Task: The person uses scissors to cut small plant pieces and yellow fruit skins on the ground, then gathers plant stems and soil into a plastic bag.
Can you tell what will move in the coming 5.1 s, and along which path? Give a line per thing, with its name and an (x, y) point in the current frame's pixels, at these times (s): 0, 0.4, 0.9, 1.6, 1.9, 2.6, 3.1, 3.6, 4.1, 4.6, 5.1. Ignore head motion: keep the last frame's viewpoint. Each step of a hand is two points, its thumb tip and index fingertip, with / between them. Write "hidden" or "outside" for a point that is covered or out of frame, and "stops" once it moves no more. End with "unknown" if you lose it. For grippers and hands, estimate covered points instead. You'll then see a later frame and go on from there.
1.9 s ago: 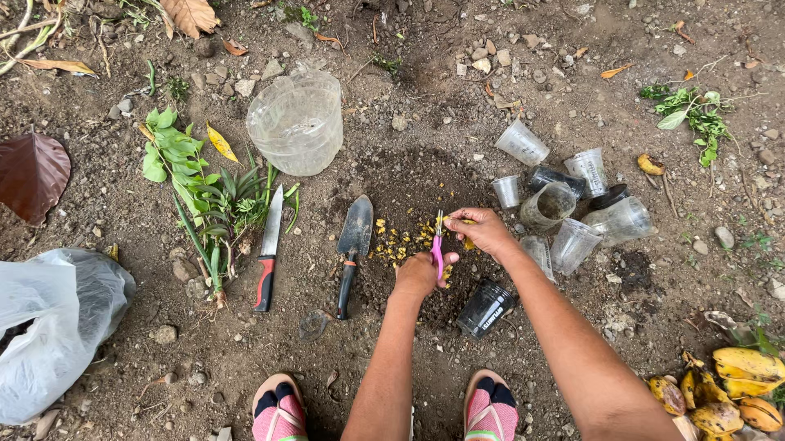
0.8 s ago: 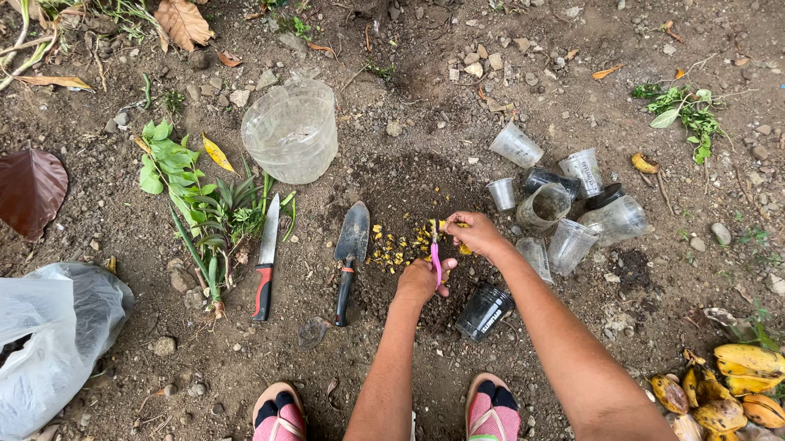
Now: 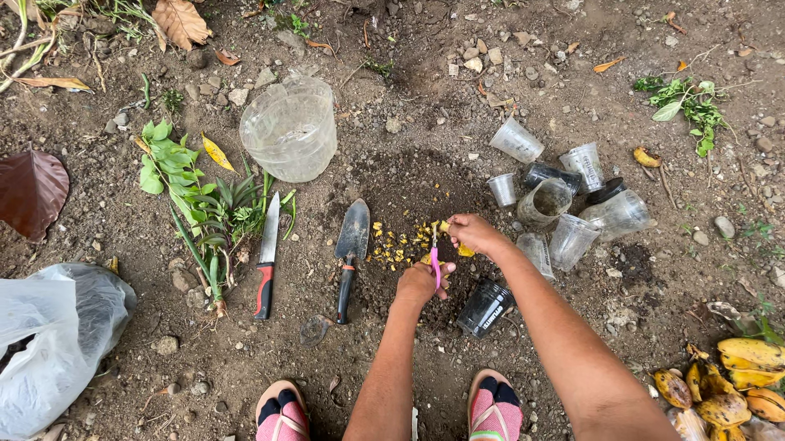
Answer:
thin yellow peel strip: (461, 245) (461, 248) (463, 247) (462, 252) (452, 236) (444, 231) (443, 239) (441, 234) (446, 243) stops
left hand: (455, 265)/(442, 285) (454, 260)/(437, 269) (457, 270)/(447, 283) (459, 266)/(435, 282) (456, 257)/(437, 276) (458, 262)/(444, 281) (457, 256)/(446, 278) (458, 262)/(440, 280) (457, 260)/(443, 282) (459, 279)/(429, 281) (457, 259)/(443, 281)

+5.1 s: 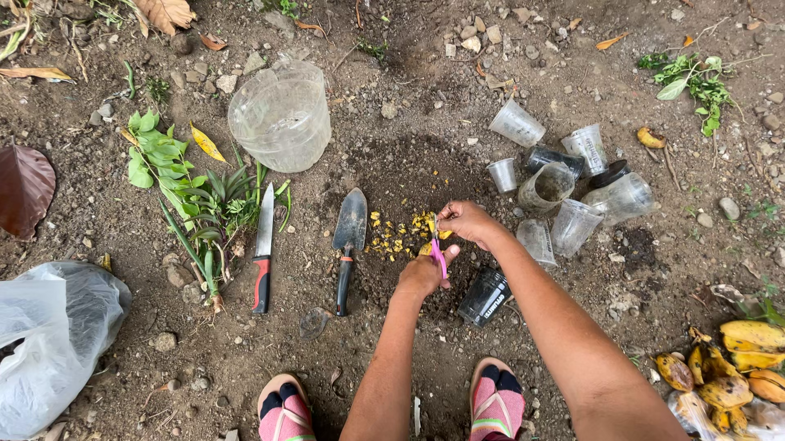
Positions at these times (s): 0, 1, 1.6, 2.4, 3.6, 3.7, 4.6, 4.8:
thin yellow peel strip: (442, 230) (441, 229) (440, 226) (440, 216) (435, 215) stops
right hand: (439, 226)/(439, 222) (438, 222)/(438, 218) (439, 218)/(440, 216) (447, 213)/(445, 207) (438, 215)/(436, 208) (437, 216)/(437, 209) (441, 213)/(440, 205) (439, 219)/(436, 212)

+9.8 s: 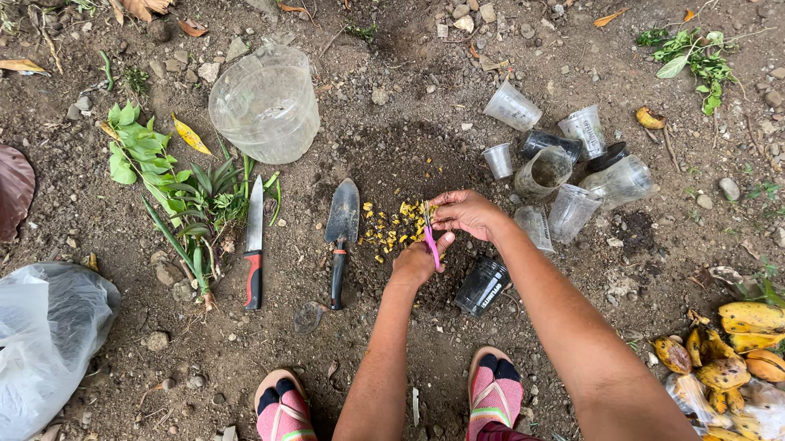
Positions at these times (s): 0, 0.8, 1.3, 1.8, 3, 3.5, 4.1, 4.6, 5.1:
pink scissors: (428, 234) (427, 234) (425, 235) (431, 235) (424, 236) (410, 233) (398, 235) (387, 235) (404, 233)
black plastic cup with white lettering: (482, 284) (482, 284) (482, 284) (482, 284) (482, 284) (482, 284) (479, 287) (492, 268) (492, 268)
ragged yellow fruit scrap: hidden hidden hidden hidden hidden (432, 249) (432, 249) (421, 244) (426, 228)
smooth yellow fruit skin: hidden hidden hidden hidden hidden hidden hidden (421, 241) (425, 220)
left hand: (450, 235)/(433, 255) (447, 237)/(423, 260) (443, 235)/(421, 263) (455, 240)/(445, 270) (446, 242)/(433, 269) (429, 232)/(421, 261) (419, 234)/(411, 259) (408, 235)/(402, 259) (420, 247)/(407, 244)
right hand: (436, 212)/(430, 205) (434, 209)/(434, 202) (431, 205)/(433, 200) (433, 208)/(433, 200) (432, 213)/(431, 204) (421, 216)/(423, 208) (488, 269)/(491, 262) (425, 269)/(431, 240) (427, 226)/(434, 223)

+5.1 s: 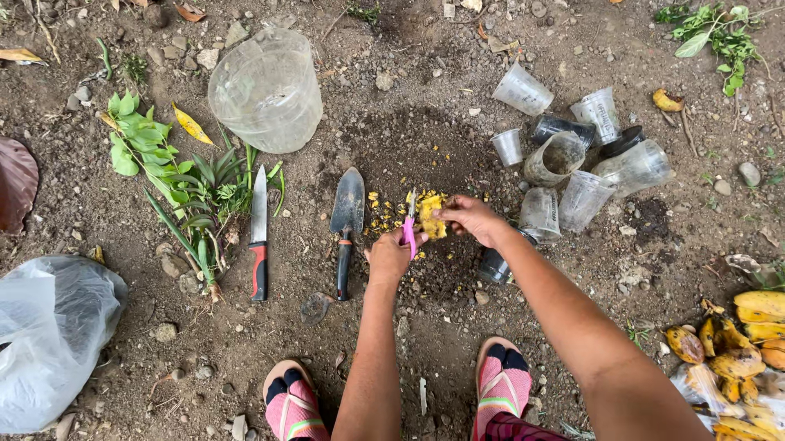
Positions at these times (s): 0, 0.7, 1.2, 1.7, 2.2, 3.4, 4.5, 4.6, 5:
pink scissors: (410, 224) (407, 222) (424, 226) (418, 216) (406, 211) (402, 212) (429, 240) (431, 238) (436, 246)
ragged yellow fruit scrap: (432, 218) (439, 218) (452, 228) (453, 230) hidden (602, 238) stops
smooth yellow fruit skin: (430, 209) (437, 205) (448, 213) (442, 223) (435, 214) (423, 206) (446, 219) (445, 224) (456, 219)
left hand: (426, 238)/(412, 235) (428, 228)/(426, 232) (435, 241)/(427, 237) (429, 227)/(419, 225) (415, 221)/(402, 219) (418, 219)/(410, 215) (449, 244)/(430, 254) (452, 248)/(433, 264) (454, 247)/(439, 256)
right hand: (433, 216)/(440, 212) (435, 215)/(434, 202) (452, 220)/(453, 202) (450, 236)/(446, 218) (447, 233)/(448, 190) (541, 211)/(542, 202) (447, 214)/(440, 212) (445, 218)/(440, 218) (448, 213)/(443, 213)

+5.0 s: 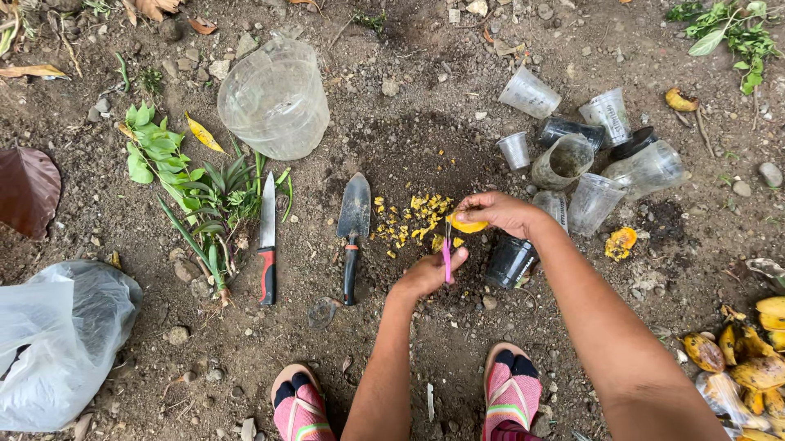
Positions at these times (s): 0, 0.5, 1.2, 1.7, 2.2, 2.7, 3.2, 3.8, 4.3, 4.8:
pink scissors: (446, 250) (435, 232) (436, 234) (438, 234) (439, 235) (433, 230) (439, 239) (439, 243) (437, 234) (436, 236)
smooth yellow fruit skin: (467, 223) (458, 213) (452, 215) (449, 212) (452, 214) (450, 223) (457, 225) (464, 225) (458, 226) (453, 221)
left hand: (464, 251)/(450, 260) (455, 239)/(440, 258) (456, 243)/(444, 262) (459, 238)/(441, 253) (459, 239)/(441, 260) (453, 236)/(439, 250) (458, 240)/(438, 256) (459, 246)/(439, 258) (455, 244)/(437, 269) (457, 244)/(431, 259)
right hand: (458, 217)/(455, 217) (448, 212)/(448, 210) (447, 210)/(445, 203) (443, 205)/(444, 199) (445, 203)/(447, 199) (439, 216)/(439, 214) (447, 216)/(444, 212) (451, 219)/(452, 213) (448, 220)/(452, 216) (444, 209)/(446, 209)

